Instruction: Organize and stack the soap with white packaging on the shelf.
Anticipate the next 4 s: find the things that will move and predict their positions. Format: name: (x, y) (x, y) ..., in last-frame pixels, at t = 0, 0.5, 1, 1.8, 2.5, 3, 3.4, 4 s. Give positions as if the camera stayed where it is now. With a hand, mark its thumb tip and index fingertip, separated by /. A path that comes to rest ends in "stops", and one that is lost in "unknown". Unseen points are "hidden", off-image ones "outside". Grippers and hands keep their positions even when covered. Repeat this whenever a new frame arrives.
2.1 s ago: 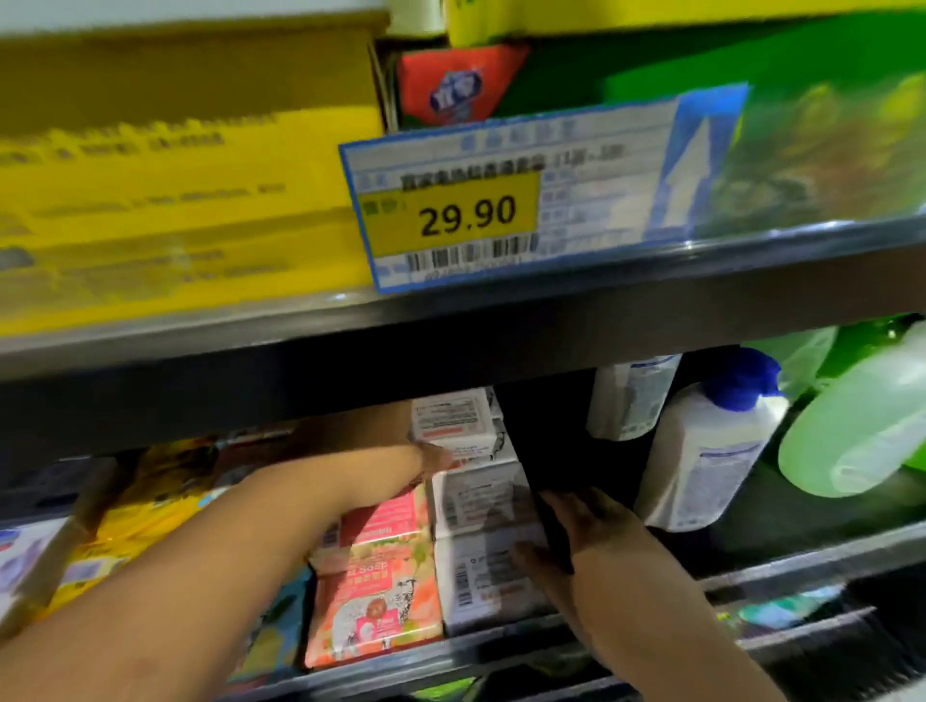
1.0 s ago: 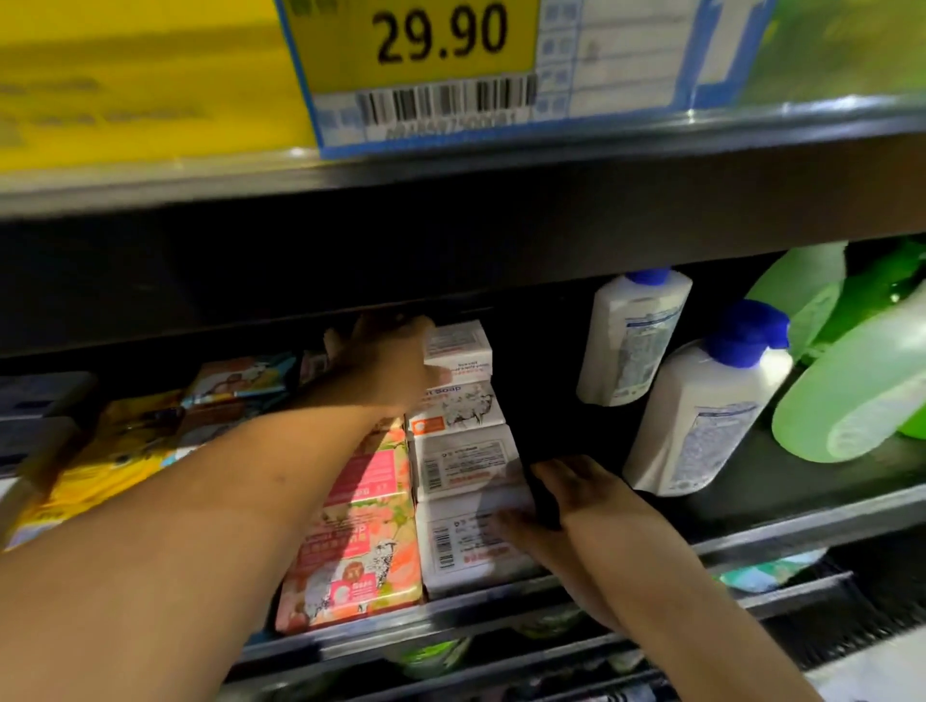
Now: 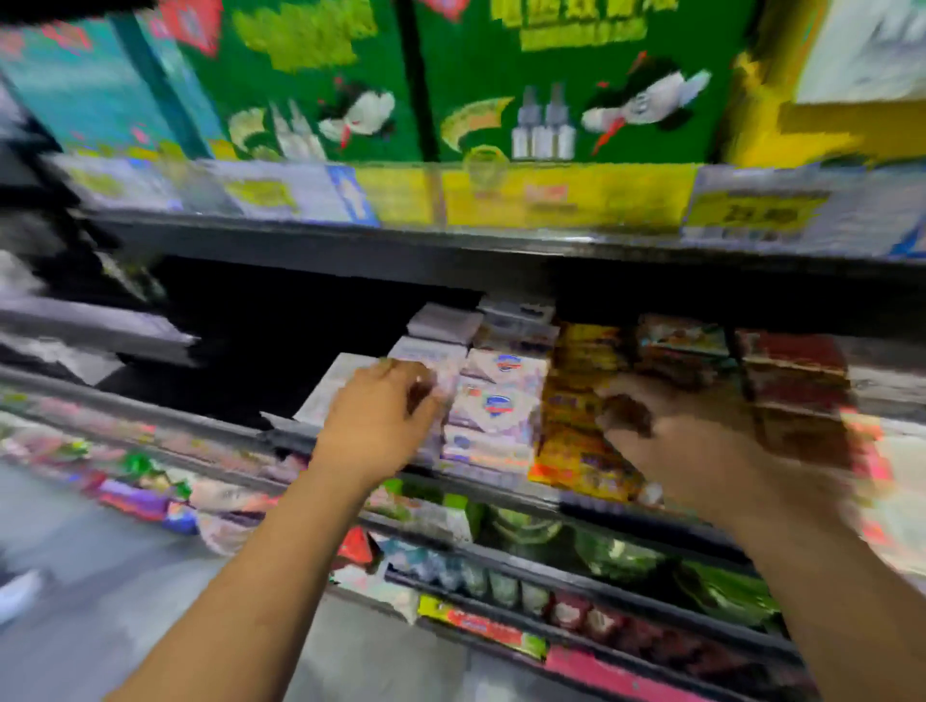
white soap box: (347, 376) (347, 376) (346, 368) (322, 354) (367, 365) (385, 353) (529, 383) outside
white soap box: (321, 408) (321, 408) (321, 408) (321, 408) (336, 399) (331, 357) (429, 324) (820, 402)
left hand: (446, 396)/(432, 390) (326, 406)/(313, 399) (332, 400)/(314, 382) (329, 397)/(314, 383) (344, 411)/(350, 380) (338, 377)/(322, 360) (443, 341)/(432, 291) (805, 433)/(776, 356)
right hand: (589, 421)/(579, 396) (345, 388)/(352, 354) (353, 404)/(364, 349) (330, 359)/(349, 335) (391, 351)/(427, 355) (401, 379)/(431, 340) (547, 420)/(583, 372) outside

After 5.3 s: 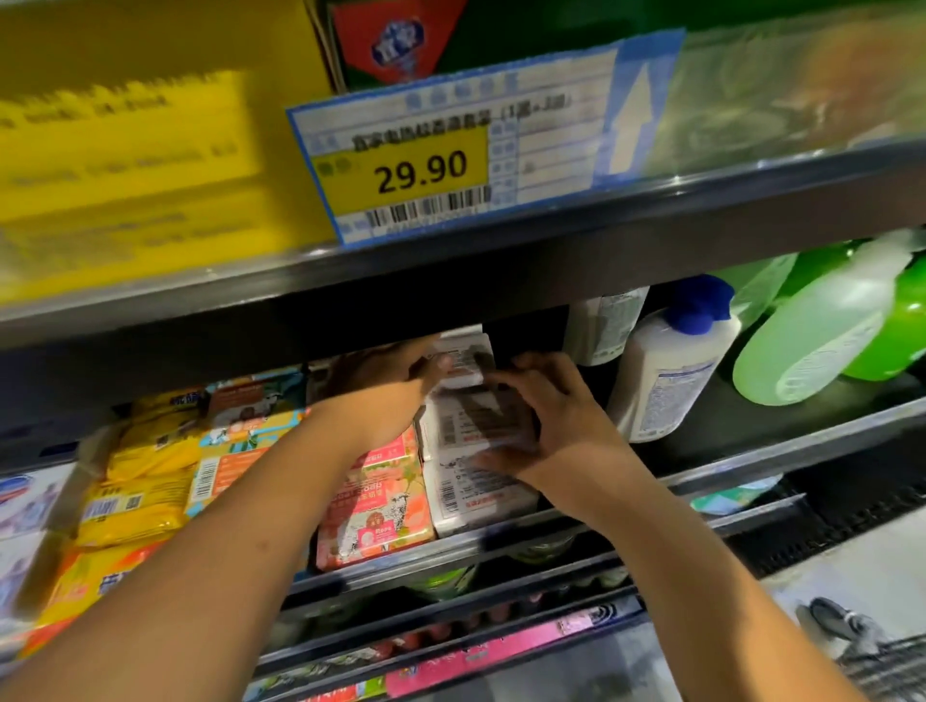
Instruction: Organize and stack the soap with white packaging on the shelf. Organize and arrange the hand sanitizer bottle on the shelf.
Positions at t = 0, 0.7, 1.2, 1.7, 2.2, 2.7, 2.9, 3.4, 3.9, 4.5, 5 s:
white sanitizer bottle with blue pump: (671, 366) (671, 366) (664, 367) (700, 378) (698, 615) (614, 676) (534, 697) (410, 688) (417, 672) (568, 582) (705, 650)
left hand: (444, 353)/(440, 333) (467, 384)/(455, 337) (533, 406)/(508, 351) (565, 432)/(585, 378) (631, 614)/(648, 541) (555, 673)/(567, 579) outside/(551, 628) (356, 692)/(444, 622) (407, 687)/(446, 561) (586, 582)/(616, 549) (770, 644)/(751, 576)
right hand: (476, 458)/(482, 371) (624, 417)/(634, 399) (615, 398)/(669, 340) (646, 419)/(727, 347) (663, 625)/(682, 547) (653, 671)/(608, 602) (623, 698)/(561, 620) outside outside outside/(635, 695) (775, 679)/(735, 615)

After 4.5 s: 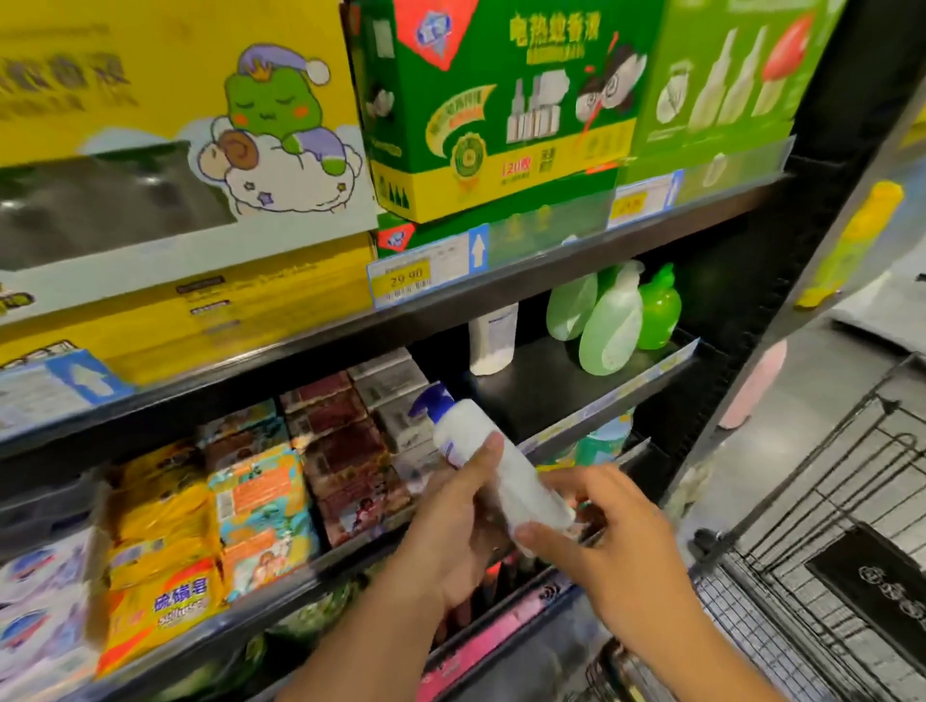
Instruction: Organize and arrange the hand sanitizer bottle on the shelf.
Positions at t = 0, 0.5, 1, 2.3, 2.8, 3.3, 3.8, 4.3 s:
white sanitizer bottle with blue pump: (496, 466) (579, 475) (628, 466) hidden (656, 483) (825, 533) (804, 680) (711, 670)
left hand: (501, 445)/(518, 450) (572, 441)/(581, 442) (603, 475)/(606, 441) unknown
right hand: (517, 523)/(532, 492) (592, 476)/(578, 463) (646, 474)/(627, 446) (720, 415)/(661, 421) (665, 438)/(627, 450) (836, 530)/(776, 508) (769, 688)/(803, 686) (698, 695)/(727, 674)

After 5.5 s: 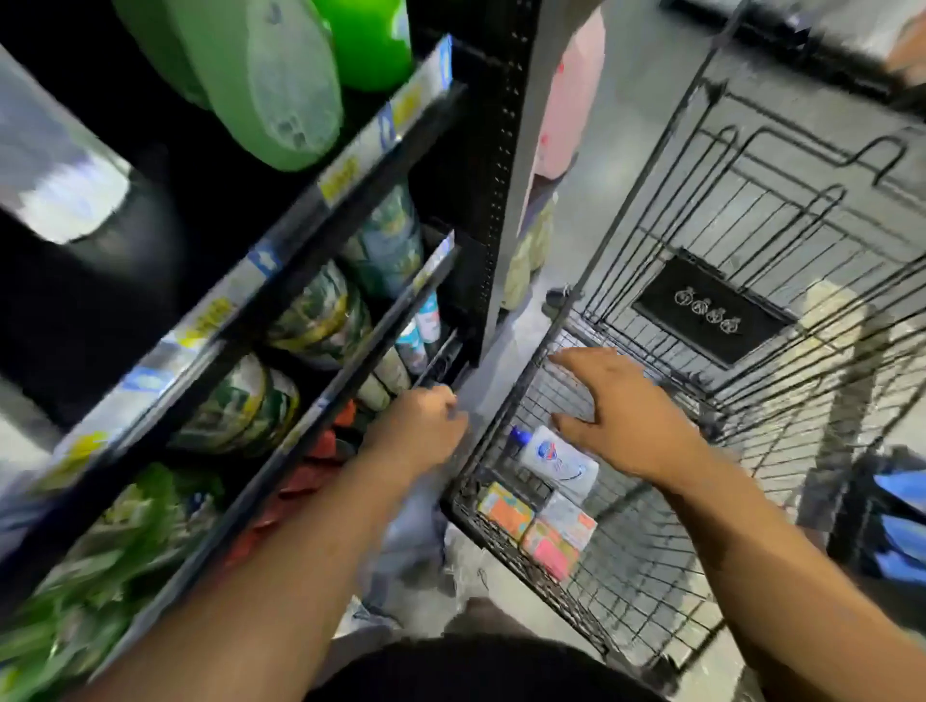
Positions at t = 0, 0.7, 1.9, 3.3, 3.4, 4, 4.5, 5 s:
white sanitizer bottle with blue pump: (46, 159) (46, 159) (23, 165) (40, 459) (22, 457) outside outside outside
left hand: (459, 410)/(444, 422) outside outside outside/(10, 403) outside/(4, 407) outside outside outside
right hand: (550, 418)/(551, 354) (163, 245)/(159, 155) outside/(7, 144) (156, 478)/(193, 435) (105, 524)/(189, 471) outside/(9, 536) (126, 581)/(12, 463) outside/(40, 498)

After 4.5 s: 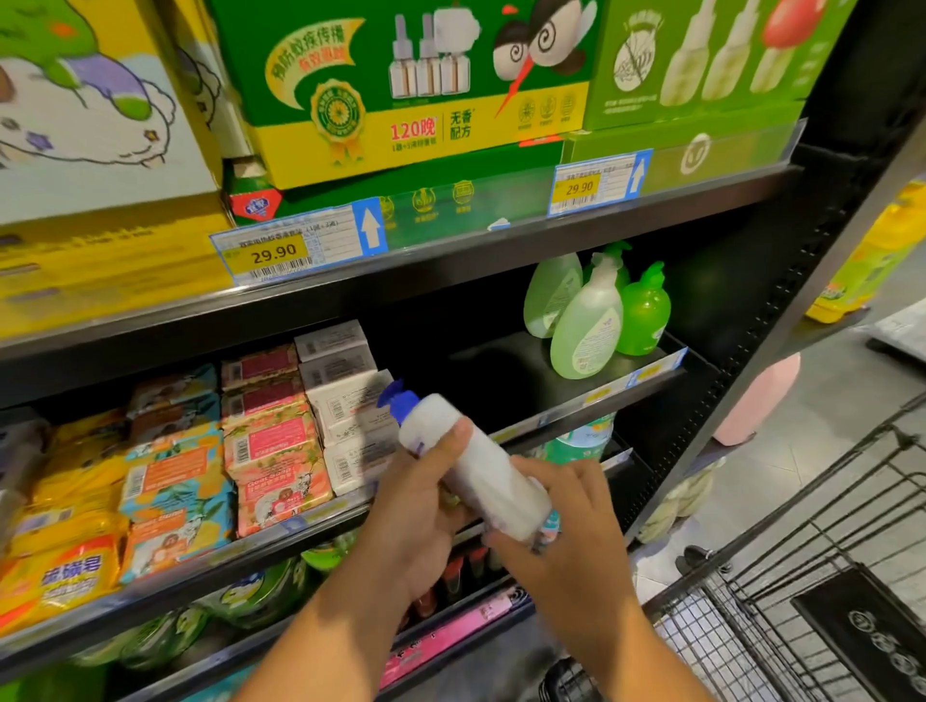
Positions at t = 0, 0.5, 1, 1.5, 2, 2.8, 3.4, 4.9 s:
white sanitizer bottle with blue pump: (472, 463) (455, 463) (439, 480) (499, 474) (515, 474) (457, 487) (558, 472) (482, 340)
left hand: (467, 431)/(466, 417) (425, 423)/(457, 426) (447, 438)/(455, 432) (492, 505)/(487, 447) (500, 462)/(495, 421) (448, 409)/(495, 449) (451, 389)/(512, 425) (392, 381)/(380, 361)
right hand: (482, 537)/(505, 461) (483, 508)/(486, 479) (482, 510)/(478, 485) (500, 521)/(513, 444) (526, 490)/(532, 436) (541, 437)/(520, 436) (565, 417)/(513, 436) (453, 356)/(504, 320)

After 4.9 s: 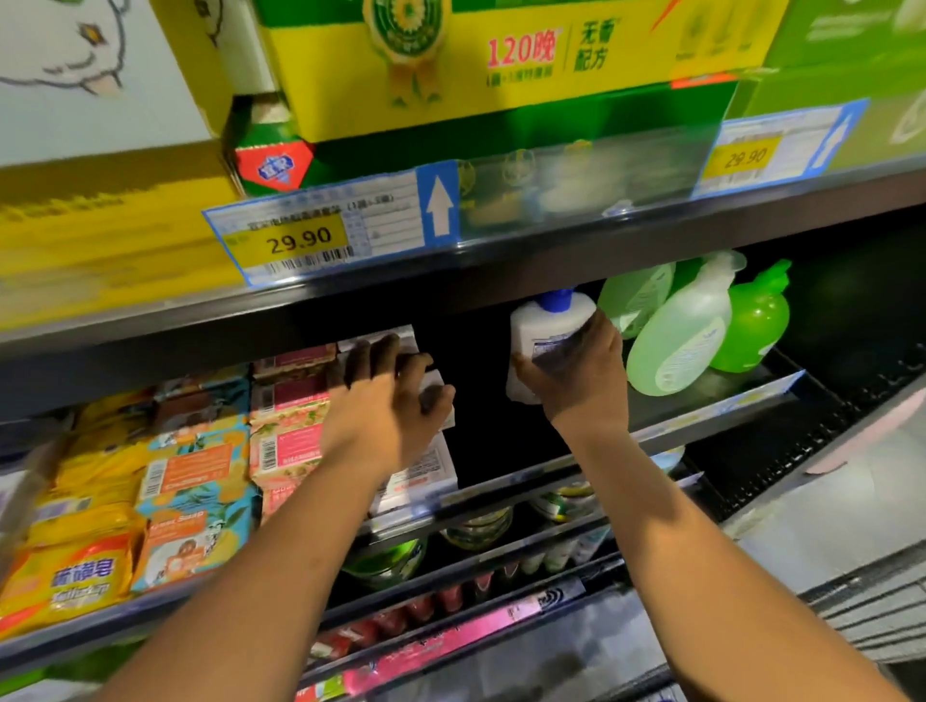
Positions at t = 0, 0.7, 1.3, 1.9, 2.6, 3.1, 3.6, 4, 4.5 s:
white sanitizer bottle with blue pump: (548, 343) (535, 328) stops
pale green pump bottle: (683, 333) (683, 333) (670, 336) (622, 366) (555, 526) (454, 507) (437, 514) (406, 537) (465, 536)
left hand: (442, 387)/(428, 359) (467, 406)/(435, 357) (461, 407)/(436, 362) (446, 388)/(451, 358) (523, 516)/(508, 460) (468, 545)/(494, 500) (411, 529)/(440, 497) (437, 542)/(482, 511) (429, 529)/(455, 497)
right hand: (514, 360)/(578, 321) (626, 350)/(645, 324) (638, 349)/(713, 312) (598, 385)/(634, 343) (577, 489)/(562, 475) (542, 504)/(529, 479) (482, 565)/(510, 516) (469, 579)/(460, 541) (496, 557)/(527, 519)

